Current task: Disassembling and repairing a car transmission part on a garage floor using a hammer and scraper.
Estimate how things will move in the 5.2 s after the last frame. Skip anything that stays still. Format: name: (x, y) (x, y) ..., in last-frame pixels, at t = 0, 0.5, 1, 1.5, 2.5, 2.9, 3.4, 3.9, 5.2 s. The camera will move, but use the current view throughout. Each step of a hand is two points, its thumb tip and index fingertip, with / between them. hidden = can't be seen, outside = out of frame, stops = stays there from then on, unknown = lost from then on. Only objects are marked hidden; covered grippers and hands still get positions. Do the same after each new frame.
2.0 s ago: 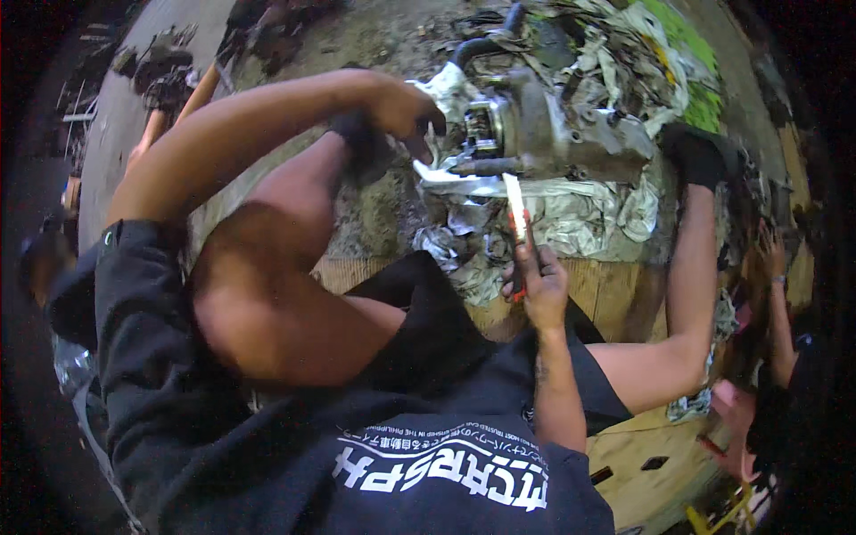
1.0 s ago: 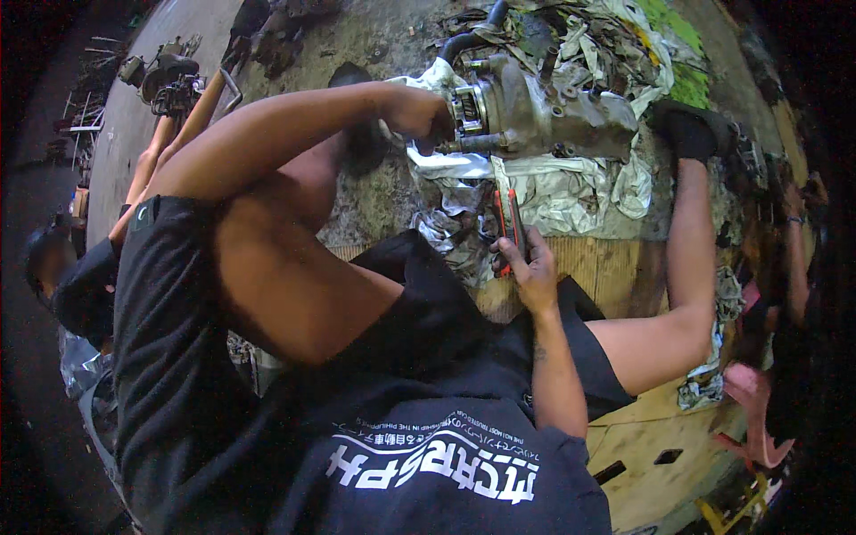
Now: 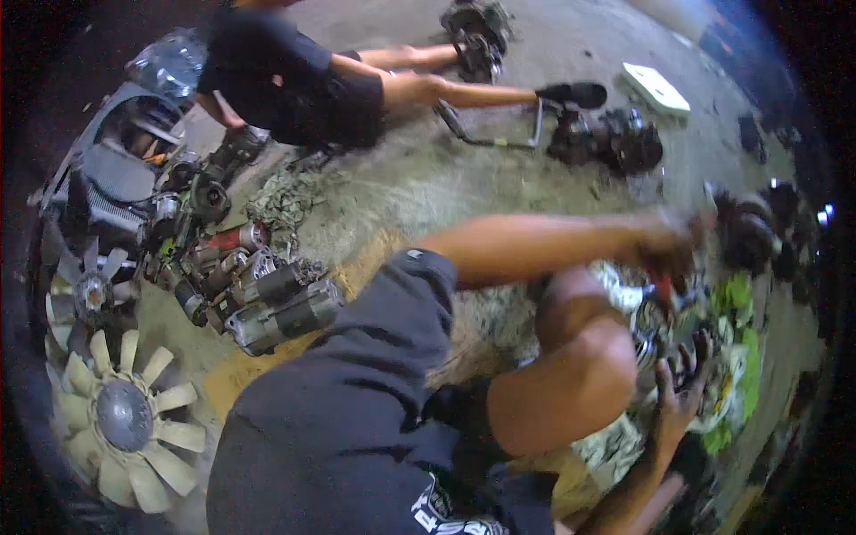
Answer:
red utility knife: (663, 284) (389, 285) (379, 243) (385, 92) (693, 241) (713, 364) (718, 370) (716, 371) (591, 403)
left hand: (663, 234)/(659, 238) (398, 283)/(401, 279) (396, 240)/(400, 244) (390, 97)/(379, 95) (707, 243)/(712, 228) (715, 380)/(709, 388) (706, 383)/(695, 381) (714, 372)/(696, 383) (598, 338)/(597, 342)
right hand: (656, 346)/(685, 321) (714, 463)/(723, 447) (691, 482)/(706, 463) (624, 297)/(638, 287) (703, 418)/(708, 401) (706, 375)/(728, 347) (694, 394)/(702, 371) (715, 377)/(708, 366) (589, 413)/(569, 411)

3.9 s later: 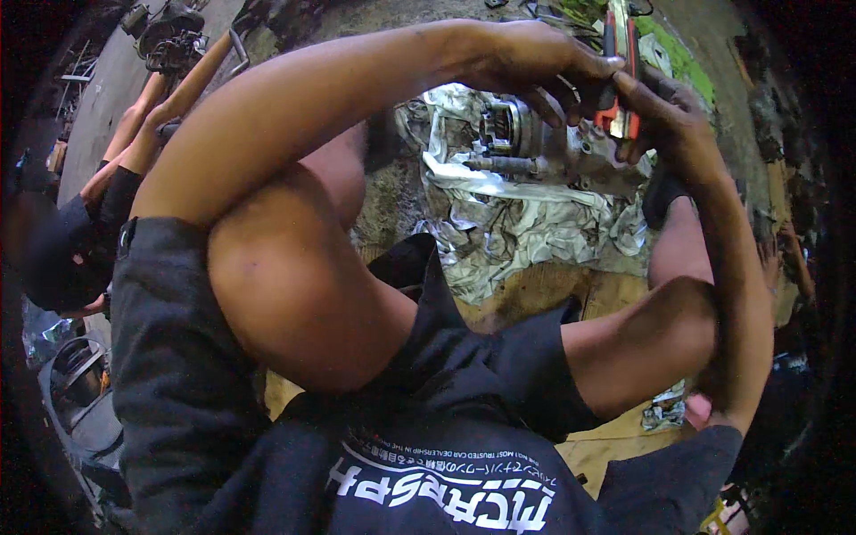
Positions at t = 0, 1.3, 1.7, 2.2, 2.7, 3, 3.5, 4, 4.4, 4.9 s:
red utility knife: (621, 74) (505, 223) (504, 223) (491, 198) (487, 202) (488, 210) (482, 211) (482, 216) (472, 218) (539, 279)
left hand: (618, 77)/(608, 107) (453, 152)/(463, 154) (473, 156)/(473, 157) (461, 156)/(468, 156) (468, 163)/(458, 150) (467, 165)/(458, 147) (469, 170)/(453, 151) (462, 163)/(453, 146) (465, 169)/(453, 146) (480, 160)/(472, 144)
right hand: (623, 82)/(605, 77) (510, 236)/(491, 248) (502, 240)/(493, 236) (476, 172)/(478, 180) (468, 181)/(474, 179) (471, 187)/(477, 189) (469, 194)/(472, 195) (467, 199)/(475, 202) (459, 205)/(468, 206) (525, 261)/(530, 267)

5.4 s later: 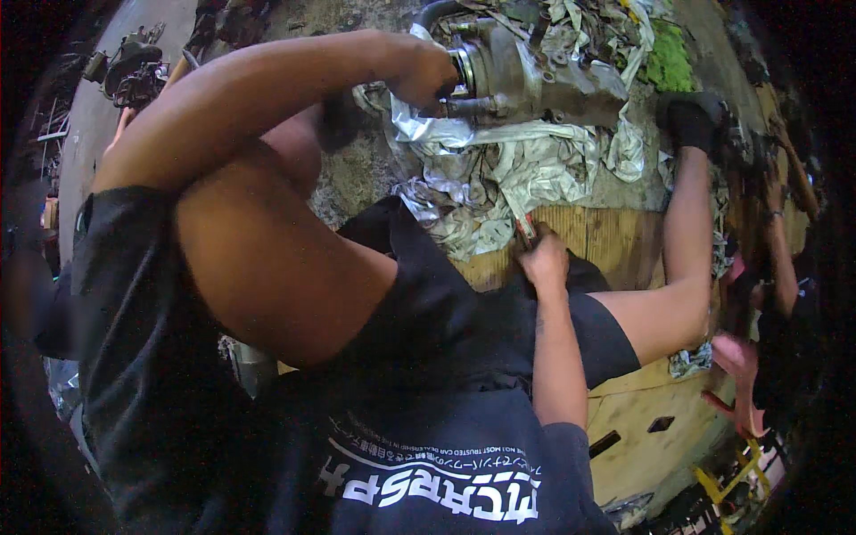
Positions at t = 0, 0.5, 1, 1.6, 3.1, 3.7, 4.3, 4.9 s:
red utility knife: (524, 225) (534, 219) (554, 221) (512, 194) (548, 217) (535, 211) (543, 205) (543, 205)
left hand: (438, 112)/(427, 94) (435, 115)/(424, 98) (426, 107)/(428, 99) (428, 114)/(413, 101) (435, 111)/(426, 96) (488, 20)/(468, 8) (463, 48)/(449, 40) (473, 35)/(457, 36)
right hand: (520, 246)/(537, 229) (525, 232)/(536, 219) (530, 213)/(535, 217) (496, 199)/(505, 192) (548, 220)/(547, 207) (548, 216)/(558, 189) (584, 53)/(616, 68) (595, 56)/(611, 64)

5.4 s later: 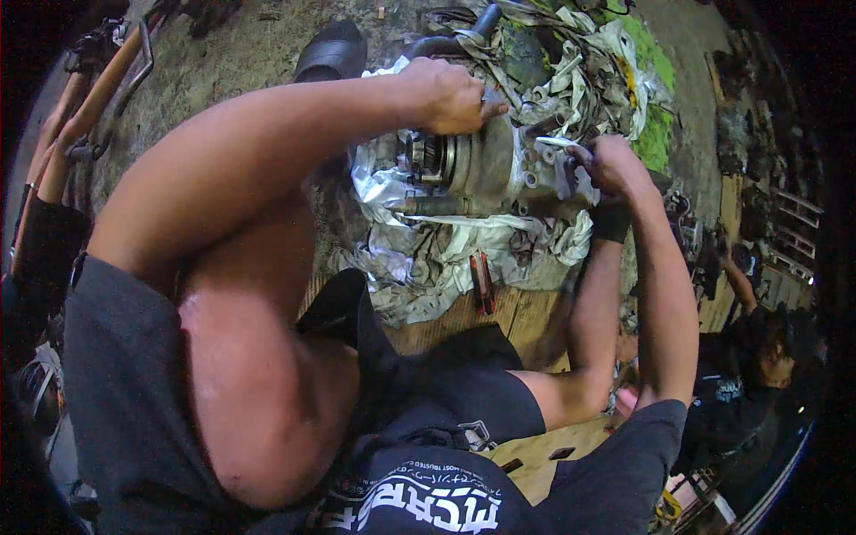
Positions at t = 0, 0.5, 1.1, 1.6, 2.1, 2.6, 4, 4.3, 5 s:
metal transmission housing: (498, 163) (498, 161) (503, 173) (492, 180) (502, 168) (495, 166) stops
left hand: (508, 110)/(457, 104) (502, 109)/(452, 105) (502, 133)/(450, 130) (503, 139)/(456, 130) (495, 118)/(452, 116) (495, 121)/(455, 113) (494, 119)/(448, 111) stops
right hand: (587, 172)/(588, 151) (575, 145)/(583, 139) (564, 134)/(572, 130) (537, 145)/(553, 140) (609, 145)/(615, 140) (583, 174)/(578, 147) (572, 157)/(590, 159) (581, 168)/(580, 151) (570, 161)/(583, 156)

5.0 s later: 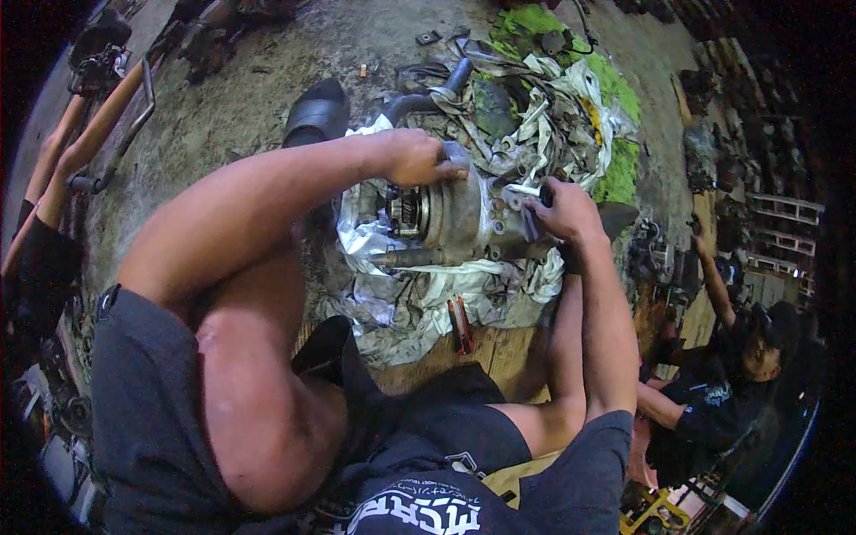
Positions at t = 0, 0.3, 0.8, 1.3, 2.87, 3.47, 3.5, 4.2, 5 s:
right hand: (539, 205)/(552, 199) (540, 197)/(557, 194) (534, 196)/(558, 195) (540, 202)/(567, 209) (544, 202)/(554, 201) (541, 205)/(556, 207) (541, 202)/(557, 208) (536, 206)/(550, 210) (535, 206)/(549, 211)

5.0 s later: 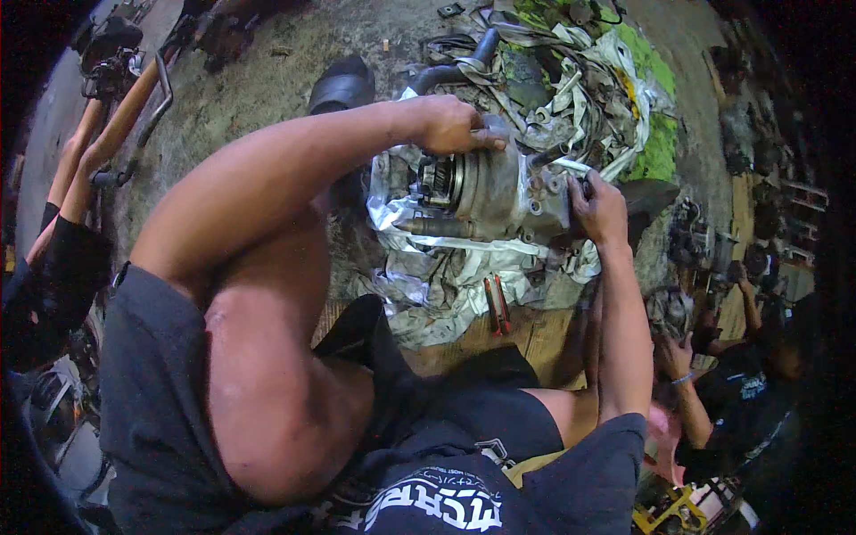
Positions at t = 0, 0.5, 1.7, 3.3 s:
red utility knife: (496, 304) (496, 304) (488, 291) (471, 333)
metal transmission housing: (500, 187) (497, 190) (490, 161) (490, 161)
left hand: (502, 145)/(464, 134) (492, 144)/(455, 133) (420, 247)/(396, 222) (378, 136)/(388, 120)
right hand: (570, 179)/(585, 185) (564, 234)/(590, 217) (474, 312)/(480, 291) (705, 469)/(728, 456)

